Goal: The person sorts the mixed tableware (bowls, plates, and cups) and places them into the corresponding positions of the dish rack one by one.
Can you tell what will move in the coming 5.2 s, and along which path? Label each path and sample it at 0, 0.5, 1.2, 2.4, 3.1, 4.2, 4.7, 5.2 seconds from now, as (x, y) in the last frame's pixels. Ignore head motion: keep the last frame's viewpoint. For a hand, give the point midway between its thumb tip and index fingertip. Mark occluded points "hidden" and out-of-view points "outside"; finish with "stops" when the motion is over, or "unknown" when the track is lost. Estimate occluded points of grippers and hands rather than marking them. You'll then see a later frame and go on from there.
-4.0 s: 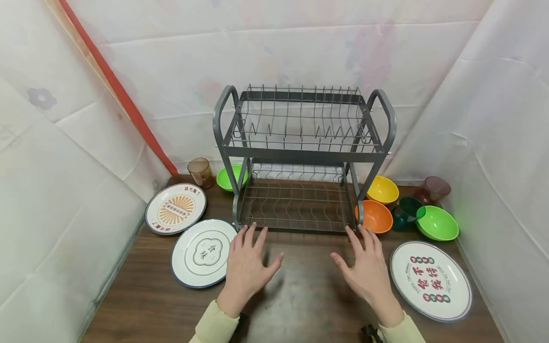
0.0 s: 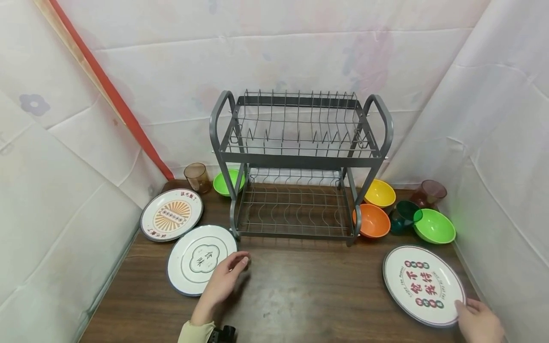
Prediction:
white plate with red Chinese characters: (424, 285) (400, 287) (357, 282) (307, 280) (298, 274) (286, 263) (275, 248) (257, 222)
left hand: (241, 257) (248, 258) (265, 263) (270, 260) (262, 253) (255, 245) (240, 233) (214, 211)
right hand: (463, 308) (436, 294) (389, 277) (336, 270) (327, 265) (314, 262) (322, 261) (337, 256)

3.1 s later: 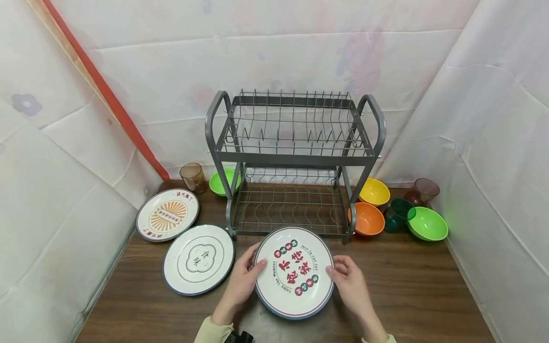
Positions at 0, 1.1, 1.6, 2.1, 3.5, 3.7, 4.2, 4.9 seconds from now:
white plate with red Chinese characters: (294, 272) (281, 260) (271, 244) (253, 219) (195, 123) (192, 111) (193, 88) (220, 84)
left hand: (258, 251) (251, 244) (236, 232) (210, 210) (146, 142) (146, 132) (156, 106) (191, 87)
right hand: (322, 263) (310, 260) (318, 258) (333, 253) (330, 254) (328, 255) (322, 258) (318, 259)

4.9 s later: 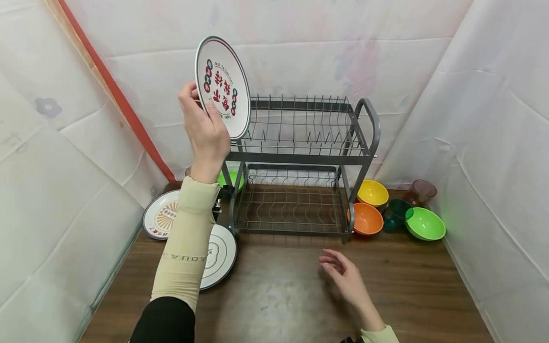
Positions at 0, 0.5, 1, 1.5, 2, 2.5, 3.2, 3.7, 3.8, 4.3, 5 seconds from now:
white plate with red Chinese characters: (223, 89) (236, 95) (237, 94) (237, 94) (233, 95) stops
left hand: (196, 91) (215, 93) (217, 93) (216, 93) (213, 96) (211, 108) (179, 192) (170, 231) (169, 235) (164, 248) (166, 251)
right hand: (317, 257) (322, 257) (324, 256) (327, 256) (326, 256) (340, 252) (367, 247) (369, 249) (368, 249) (344, 253) (330, 258)

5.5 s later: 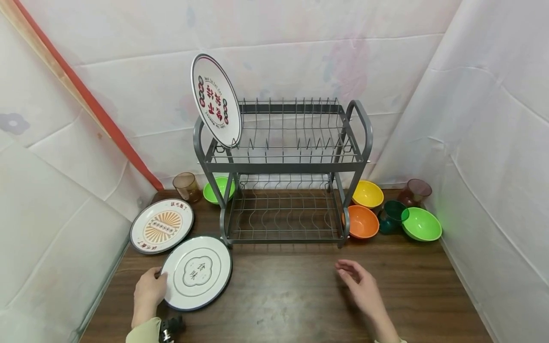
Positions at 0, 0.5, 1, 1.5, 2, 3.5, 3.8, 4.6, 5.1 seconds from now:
white plate with black flower outline: (197, 272) (200, 278) (213, 287) (245, 286) (265, 282) (294, 274) (295, 275) (299, 269) (314, 244)
left hand: (151, 272) (156, 275) (174, 275) (207, 268) (225, 263) (252, 259) (252, 260) (247, 255) (239, 254)
right hand: (332, 266) (340, 265) (347, 263) (328, 270) (307, 274) (318, 270) (319, 269) (325, 262) (344, 235)

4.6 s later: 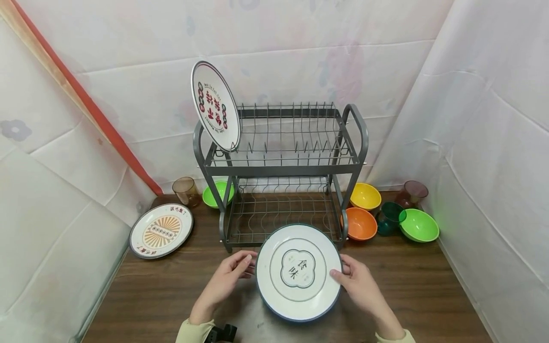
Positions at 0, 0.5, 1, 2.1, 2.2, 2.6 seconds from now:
white plate with black flower outline: (298, 271) (313, 245) (326, 225) (320, 181) (316, 175) (297, 140)
left hand: (247, 258) (239, 257) (209, 255) (222, 263) (226, 263) (237, 261)
right hand: (325, 263) (342, 236) (352, 219) (358, 159) (357, 151) (328, 114)

